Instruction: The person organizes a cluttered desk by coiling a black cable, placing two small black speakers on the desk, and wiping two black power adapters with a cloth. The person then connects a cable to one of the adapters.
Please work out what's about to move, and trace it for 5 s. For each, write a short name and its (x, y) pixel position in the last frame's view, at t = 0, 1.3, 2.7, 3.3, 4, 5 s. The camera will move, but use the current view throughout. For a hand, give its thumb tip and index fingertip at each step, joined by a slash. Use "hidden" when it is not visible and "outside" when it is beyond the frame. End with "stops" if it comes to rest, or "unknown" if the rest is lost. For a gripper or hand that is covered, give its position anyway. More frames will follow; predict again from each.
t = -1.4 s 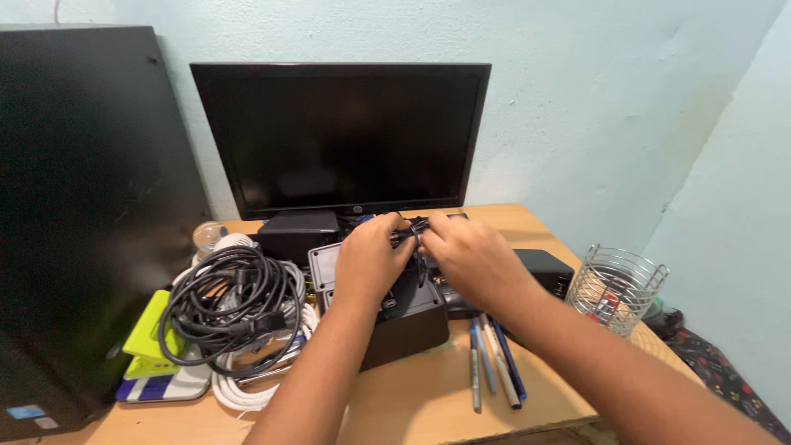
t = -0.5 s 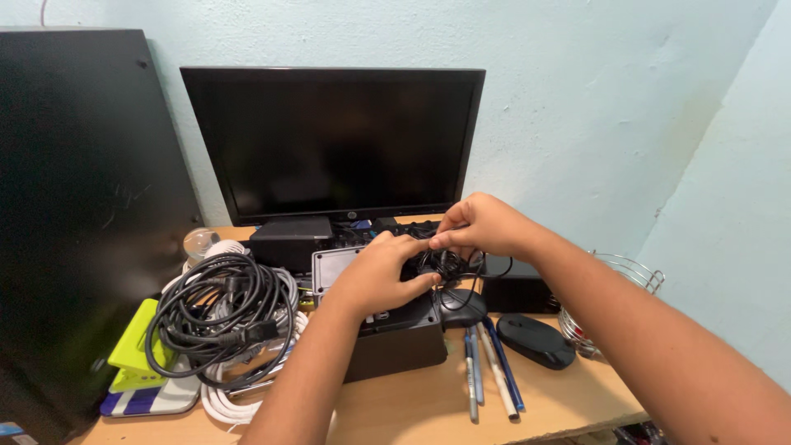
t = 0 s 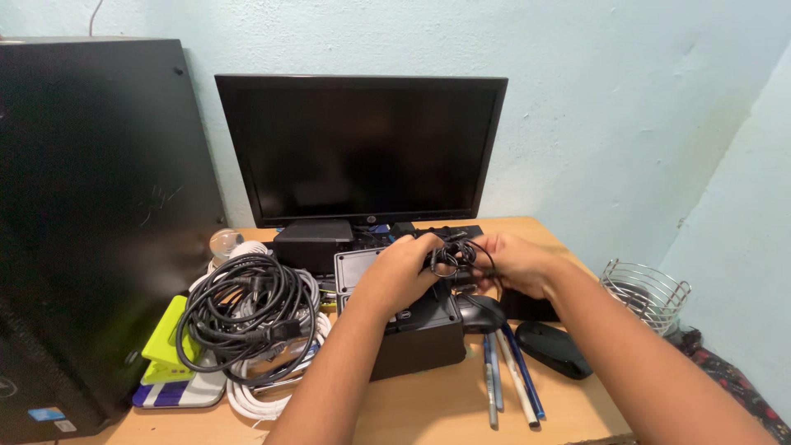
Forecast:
thin black bundled speaker cable: (455, 253) (445, 259) (455, 243) (465, 249) (435, 263) (458, 251)
right hand: (460, 253)/(463, 268) (463, 292)/(465, 266) (481, 236)/(487, 235) (445, 264)/(448, 281) (465, 297)/(462, 288) (455, 283)/(451, 272)

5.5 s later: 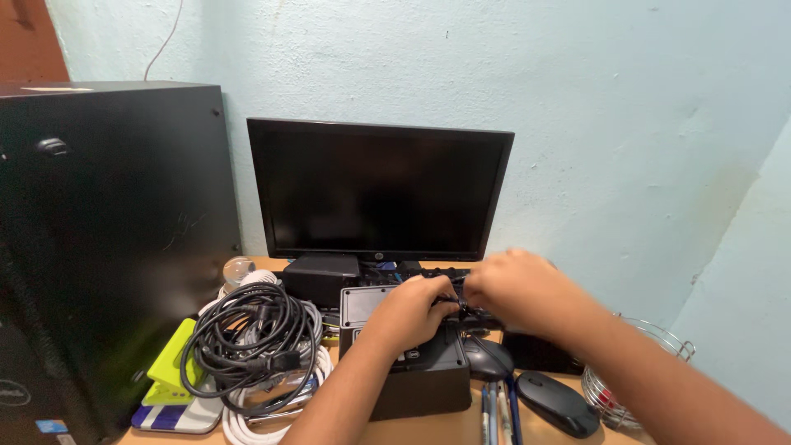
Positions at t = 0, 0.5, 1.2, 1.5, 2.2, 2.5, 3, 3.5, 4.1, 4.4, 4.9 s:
thin black bundled speaker cable: (457, 300) (466, 282) (471, 284) (478, 293) (484, 297) (475, 282) (464, 278) (465, 271) (471, 280) (471, 284) (471, 291)
left hand: (457, 307)/(448, 297) (446, 288)/(443, 286) (458, 287)/(449, 280) (470, 301)/(465, 293) (495, 314)/(482, 285) (486, 292)/(471, 277) (475, 272)/(459, 277) (472, 269)/(458, 264) (468, 280)/(461, 287) (473, 296)/(464, 294) (482, 310)/(477, 267)
right hand: (481, 304)/(478, 300) (460, 293)/(453, 298) (475, 309)/(485, 301) (495, 299)/(496, 294) (481, 273)/(476, 284) (479, 272)/(474, 279) (507, 264)/(494, 281) (485, 269)/(475, 247) (478, 280)/(469, 261) (473, 287)/(465, 274) (478, 289)/(481, 283)

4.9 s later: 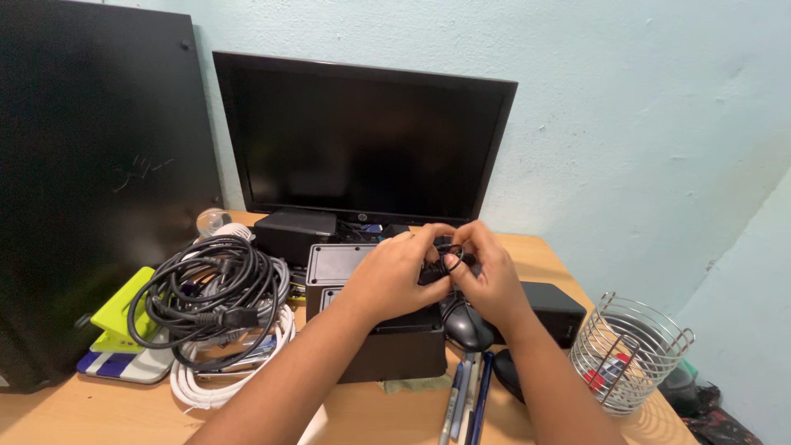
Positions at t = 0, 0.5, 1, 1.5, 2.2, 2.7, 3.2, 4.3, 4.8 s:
thin black bundled speaker cable: (442, 261) (448, 253) (442, 267) (448, 259) (443, 261) (429, 252) (417, 251) (417, 263) (403, 256)
left hand: (450, 284)/(450, 234) (446, 277)/(438, 250) (451, 296)/(452, 277) (431, 257)/(436, 242) (444, 257)/(448, 243) (429, 242)/(441, 222) (417, 229)/(420, 224) (426, 242)/(425, 234) (391, 215)/(397, 238)
right hand: (451, 260)/(456, 253) (467, 237)/(461, 237) (452, 261)/(441, 242) (458, 267)/(447, 273) (456, 237)/(466, 248) (429, 262)/(432, 263) (431, 250)/(432, 257) (431, 249)/(430, 234) (421, 260)/(423, 250)

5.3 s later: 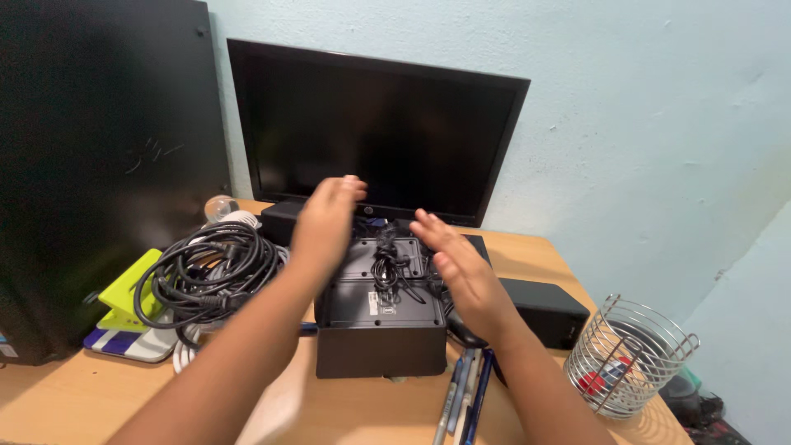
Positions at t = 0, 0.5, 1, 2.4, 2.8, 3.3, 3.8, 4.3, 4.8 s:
thin black bundled speaker cable: (387, 266) (387, 266) (387, 266) (422, 230) (412, 225) (455, 163) hidden hidden hidden
black speaker with volume knob: (368, 262) (368, 262) (351, 261) (374, 240) (371, 261) (392, 212) (572, 176) (552, 215) (547, 226)
black speaker without knob: (381, 330) (381, 330) (379, 328) (409, 304) (411, 314) (444, 266) (638, 197) (600, 232) (585, 249)
left hand: (347, 179)/(356, 185) (295, 288)/(289, 256) (318, 324)/(322, 240) (380, 284)/(357, 211) (374, 368)/(363, 254) (407, 327)/(381, 207) (605, 214)/(581, 129) (561, 237)/(552, 178) (546, 253)/(529, 194)
right hand: (438, 255)/(414, 228) (385, 380)/(374, 263) (391, 355)/(378, 262) (450, 275)/(429, 249) (443, 315)/(427, 243) (464, 332)/(463, 204) (649, 193)/(624, 177) (642, 209)/(589, 216) (614, 254)/(582, 246)

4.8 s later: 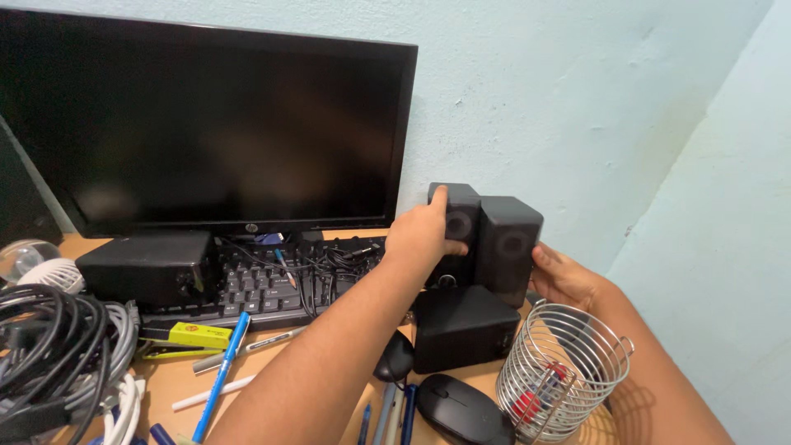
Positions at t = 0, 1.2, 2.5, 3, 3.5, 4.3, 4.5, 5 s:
black speaker with volume knob: (455, 235) (449, 220) (396, 223) stops
black speaker without knob: (507, 247) (498, 224) (424, 228) stops
black box-shaped power adapter: (151, 268) (151, 268) (151, 268) (151, 268) (158, 268) (197, 263) (211, 268) (254, 307)
pale green cleaning cloth: outside outside outside outside outside outside (239, 442) (299, 294)
left hand: (464, 257)/(440, 188) (437, 257)/(438, 171) (310, 282)/(303, 243) (251, 325)/(253, 297) (213, 293)/(162, 229) (220, 306)/(144, 226) (232, 300)/(162, 238) (242, 340)/(237, 253)
right hand: (537, 248)/(505, 239) (486, 262)/(502, 224) (665, 251)/(692, 226) (336, 334)/(343, 304) (262, 361)/(269, 340) (222, 426)/(245, 414) outside (277, 293)/(274, 280)

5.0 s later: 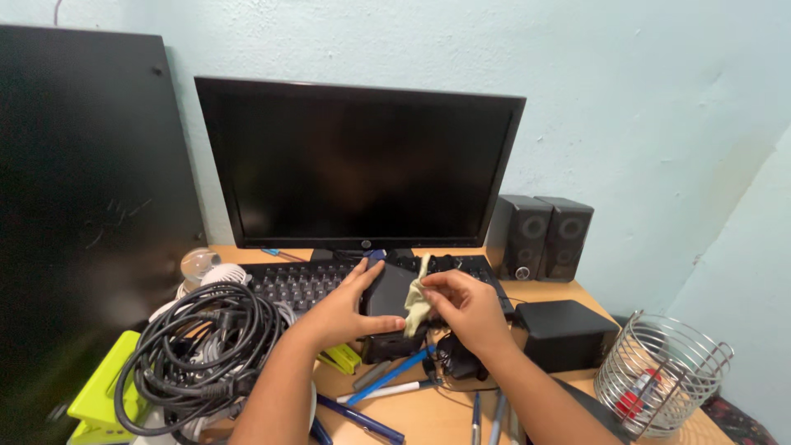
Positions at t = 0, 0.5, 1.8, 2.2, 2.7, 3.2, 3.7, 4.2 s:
black box-shaped power adapter: (389, 309) (394, 311) (378, 281) (398, 284) (368, 260) (355, 266) stops
black box-shaped power adapter: (564, 334) (564, 334) (564, 334) (564, 334) (564, 334) (584, 334) (574, 335) (534, 332)
pale green cleaning cloth: (418, 300) (405, 289) (397, 256) (401, 262) (385, 288) (514, 295) hidden hidden
tangled thin black adapter cable: (442, 352) (442, 352) (442, 352) (442, 352) (442, 352) (442, 352) (436, 297) (429, 292)
left hand: (400, 332)/(376, 264) (394, 358)/(373, 262) (366, 283)/(361, 266) (392, 319)/(378, 254) (367, 277)/(340, 242) (367, 299)/(382, 261) (384, 279)/(380, 273) (366, 272)/(380, 262)
right hand: (426, 295)/(421, 285) (422, 309)/(400, 284) (402, 311)/(390, 271) (428, 299)/(400, 264) (402, 319)/(384, 306) (516, 332)/(515, 308) (502, 326)/(505, 318) (511, 261)/(511, 261)

